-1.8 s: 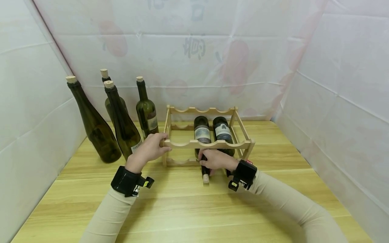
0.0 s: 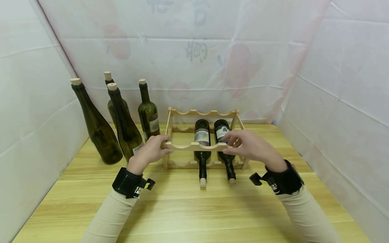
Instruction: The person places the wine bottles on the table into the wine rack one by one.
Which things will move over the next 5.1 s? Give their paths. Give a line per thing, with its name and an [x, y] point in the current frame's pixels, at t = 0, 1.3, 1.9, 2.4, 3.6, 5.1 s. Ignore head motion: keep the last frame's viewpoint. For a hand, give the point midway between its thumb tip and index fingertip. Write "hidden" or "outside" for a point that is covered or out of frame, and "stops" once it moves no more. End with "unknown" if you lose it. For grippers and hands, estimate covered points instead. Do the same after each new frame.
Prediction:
tall tapered green wine bottle with white label: [128, 132] [128, 132] [128, 132] [128, 132] [128, 132] [137, 153]
left hand: [173, 149] [173, 150] [165, 138] [132, 129] [129, 122] [144, 153]
right hand: [226, 148] [250, 148] stops

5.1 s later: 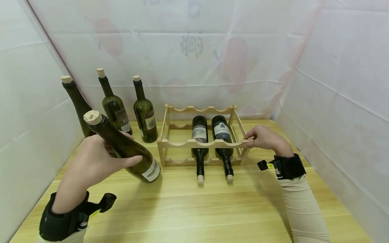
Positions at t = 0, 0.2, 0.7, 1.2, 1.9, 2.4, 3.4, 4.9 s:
tall tapered green wine bottle with white label: [131, 153] [136, 155] [158, 164] [167, 168] [171, 172] [176, 170] [179, 160] [179, 146]
left hand: [138, 152] [146, 157] [168, 169] [174, 172] [175, 173] [184, 176] [183, 168] [187, 161]

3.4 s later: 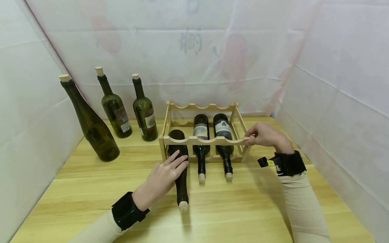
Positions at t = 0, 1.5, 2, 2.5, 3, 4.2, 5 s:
tall tapered green wine bottle with white label: [179, 159] [179, 145] [180, 144] [181, 144] [181, 144] [180, 140] [180, 138]
left hand: [183, 167] [187, 160] [188, 170] [184, 171] [182, 168] [183, 162] [183, 164]

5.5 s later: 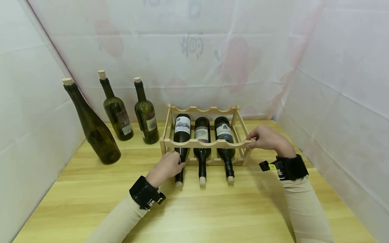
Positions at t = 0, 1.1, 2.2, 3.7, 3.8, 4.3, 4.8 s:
left hand: [183, 168] [184, 170] [185, 167] [206, 161] stops

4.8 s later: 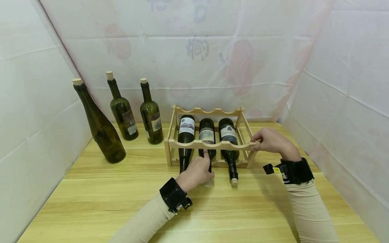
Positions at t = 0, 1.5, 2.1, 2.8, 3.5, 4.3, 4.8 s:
left hand: [213, 162] [213, 161] [213, 162] [207, 164] [205, 162] [158, 124] [149, 119]

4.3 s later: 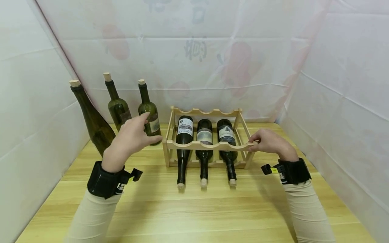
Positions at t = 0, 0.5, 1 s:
left hand: [156, 126] [147, 120] [151, 113]

